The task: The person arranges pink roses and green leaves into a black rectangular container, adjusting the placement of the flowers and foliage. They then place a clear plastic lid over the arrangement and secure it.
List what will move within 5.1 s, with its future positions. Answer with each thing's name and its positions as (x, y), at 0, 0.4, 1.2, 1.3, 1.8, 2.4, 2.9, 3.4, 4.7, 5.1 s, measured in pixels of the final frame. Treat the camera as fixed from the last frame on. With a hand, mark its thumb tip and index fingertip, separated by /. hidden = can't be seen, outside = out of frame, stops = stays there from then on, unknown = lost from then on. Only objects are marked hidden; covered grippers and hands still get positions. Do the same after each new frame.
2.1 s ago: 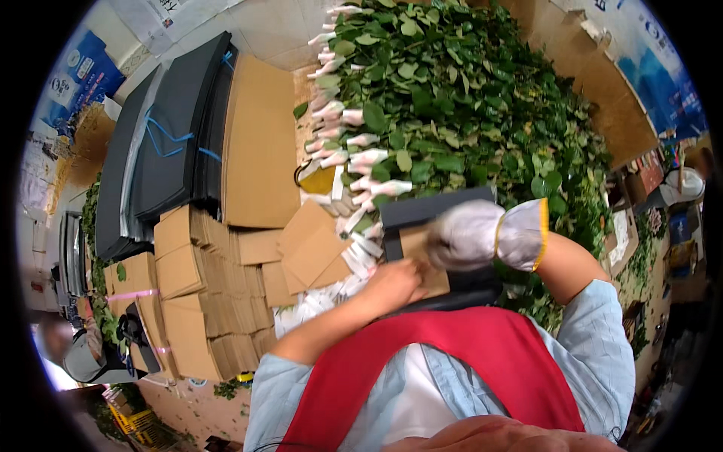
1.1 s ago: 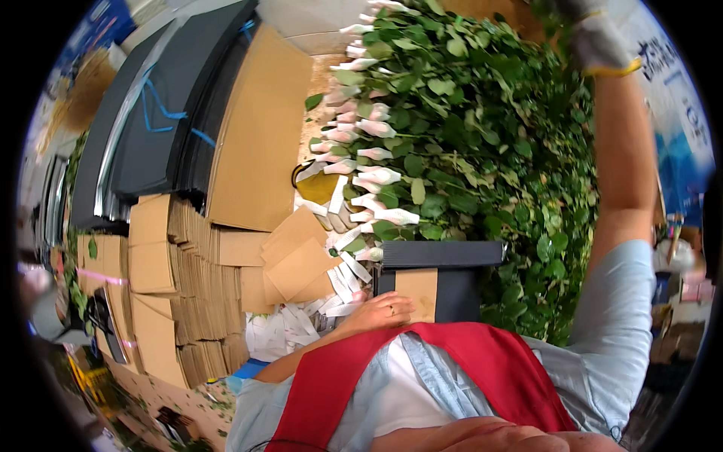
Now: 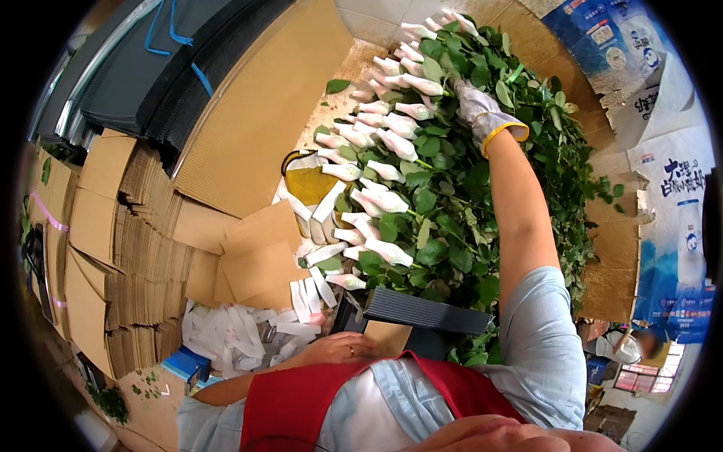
bunch of pink roses: (458, 90) (543, 49) (502, 119) (467, 142) (623, 183) (563, 375) (411, 328) (321, 387) hidden (446, 343)
left hand: (357, 366)/(373, 355) (360, 362)/(375, 353) (358, 364)/(371, 357) (355, 364)/(369, 356) (357, 356)/(366, 354) (358, 346)/(367, 331) (246, 436)/(237, 435) (246, 448)/outside (361, 348)/(372, 342) (362, 353)/(378, 346)
right hand: (454, 85)/(457, 84) (550, 73)/(551, 66) (514, 129)/(500, 105) (486, 146)/(467, 126) (619, 171)/(617, 162) (616, 380)/(605, 304) (412, 306)/(391, 288) (374, 302)/(329, 294) unknown

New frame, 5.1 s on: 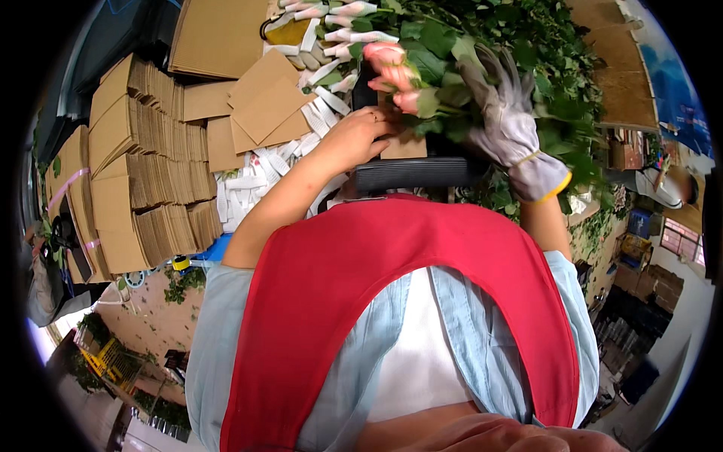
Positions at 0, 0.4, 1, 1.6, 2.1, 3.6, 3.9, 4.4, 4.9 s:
bunch of pink roses: (452, 85) (445, 96) (446, 99) (436, 104) (429, 103) (431, 121) (449, 126) stops
left hand: (386, 144)/(398, 132) (370, 136)/(391, 129) (397, 143)/(410, 126) (389, 156)/(397, 129) (386, 142)/(393, 127) (390, 143)/(393, 120) (375, 137)/(377, 122) (374, 127)/(380, 98) (385, 130)/(396, 104)
right hand: (486, 116)/(485, 66) (433, 133)/(431, 124) (459, 138)/(460, 134) (421, 147)/(423, 145) (410, 150)/(416, 145) (421, 108)/(423, 101) (427, 119)/(430, 106) (516, 117)/(519, 104) (532, 87)/(536, 59)

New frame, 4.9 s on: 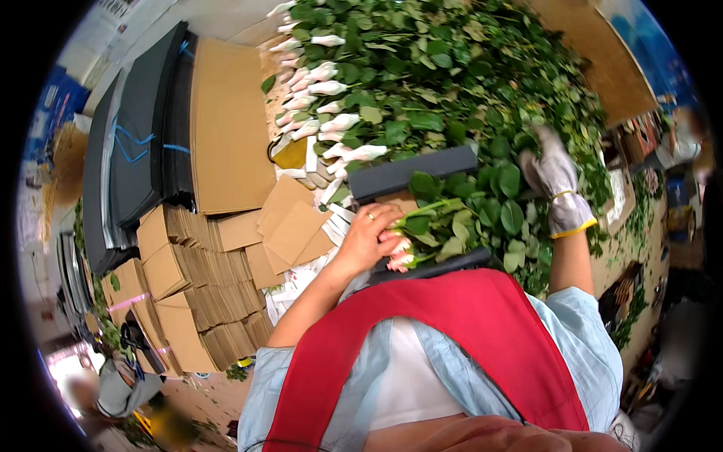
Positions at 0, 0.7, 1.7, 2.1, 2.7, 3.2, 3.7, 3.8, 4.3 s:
bunch of pink roses: (446, 226) (444, 226) (428, 246) (428, 246) (428, 246) (428, 246) (415, 238) (424, 232) (429, 227)
single pink rose: hidden outside (423, 204) (438, 214) (405, 198) stops
white mesh bud sleeve: hidden hidden (404, 216) (415, 217) (405, 228) (400, 228) (319, 269) stops
left hand: (396, 238)/(400, 213) (395, 246)/(398, 221) (403, 225)/(402, 207) (402, 231)/(403, 211) (398, 231)/(402, 212) (394, 231)/(399, 211) (390, 254)/(387, 230) (402, 249)/(399, 222) (402, 249)/(401, 225)
right hand: (523, 151)/(520, 119) outside (427, 215)/(432, 208) (474, 208)/(466, 204) (424, 202)/(422, 194) (427, 204)/(416, 191) (427, 225)/(422, 216) (421, 214)/(423, 207) (435, 245)/(430, 238)

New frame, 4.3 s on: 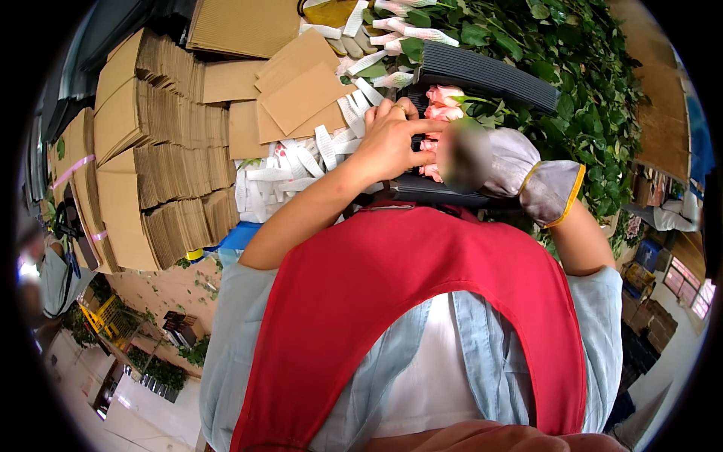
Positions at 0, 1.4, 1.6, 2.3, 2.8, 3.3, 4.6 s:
black corrugated wrapper with clear film: (474, 127) (474, 127) (474, 127) (477, 142) (459, 133) (471, 129) (462, 126)
bunch of pink roses: (469, 147) (546, 178) (546, 178) hidden hidden hidden hidden
second small brown cardboard sheet: (302, 99) (443, 118) (439, 132) hidden hidden hidden hidden
left hand: (431, 158)/(441, 131) (432, 177)/(457, 124) (430, 171)/(455, 120) (425, 143)/(449, 123) (401, 118)/(451, 110) (452, 133)/(468, 108) (327, 195)/(310, 180)
right hand: (469, 169)/(463, 159) (471, 180)/(483, 177) (499, 117)/(499, 94) (452, 198)/(464, 185) (456, 121)/(466, 108) (573, 167)/(581, 144) (453, 108)/(460, 86)

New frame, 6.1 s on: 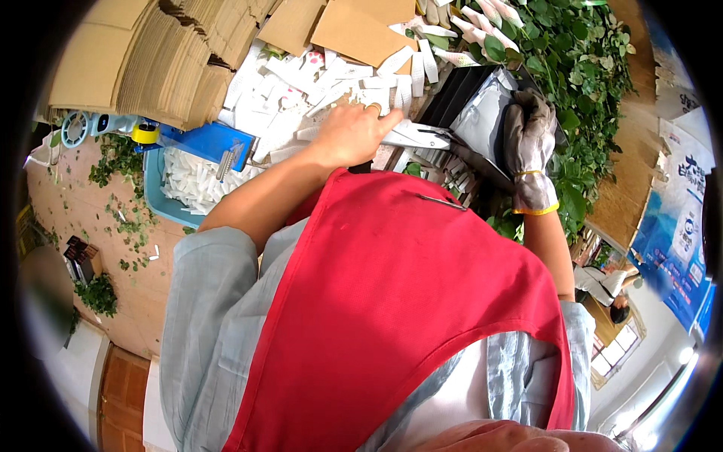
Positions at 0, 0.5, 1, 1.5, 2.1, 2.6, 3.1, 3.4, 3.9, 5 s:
black corrugated wrapper with clear film: (486, 119) (490, 121) (497, 130) (490, 121) (494, 122) (487, 118) (501, 134) (495, 128) (495, 131) (496, 125)
gray metal stapler: (412, 136) (429, 82) (444, 31) hidden hidden hidden (560, 122) (590, 158) (572, 191) (340, 131)
left hand: (365, 146)/(389, 121) (427, 41)/(449, 37) (394, 53)/(392, 24) (275, 160)/(256, 119) (259, 181)/(239, 147) (242, 214)/(227, 182) (533, 108)/(531, 97) (513, 160)/(531, 133) (507, 152)/(535, 140) (255, 210)/(247, 193)
right hand: (516, 108)/(522, 96) (510, 114)/(521, 99) (507, 117)/(515, 95) (504, 108)/(507, 84) (508, 109)/(517, 80) (498, 105)/(502, 80) (576, 156)/(597, 156) (543, 151)/(562, 123) (531, 194)/(535, 174) (356, 146)/(371, 141)

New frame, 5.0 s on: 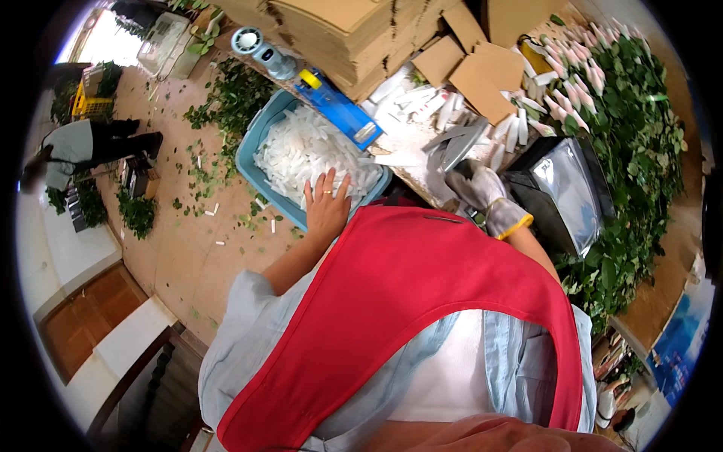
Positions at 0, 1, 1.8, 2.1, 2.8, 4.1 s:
left hand: (351, 195)/(352, 178) (361, 147)/(367, 142) (584, 240)/(598, 247) (608, 248)/(611, 264) (600, 243)/(604, 254) (583, 213)/(591, 207)
right hand: (454, 173)/(464, 176) (441, 209)/(436, 214) (525, 284)/(515, 286) (528, 239)/(519, 236) (608, 260)/(614, 241) (580, 304)/(591, 288)

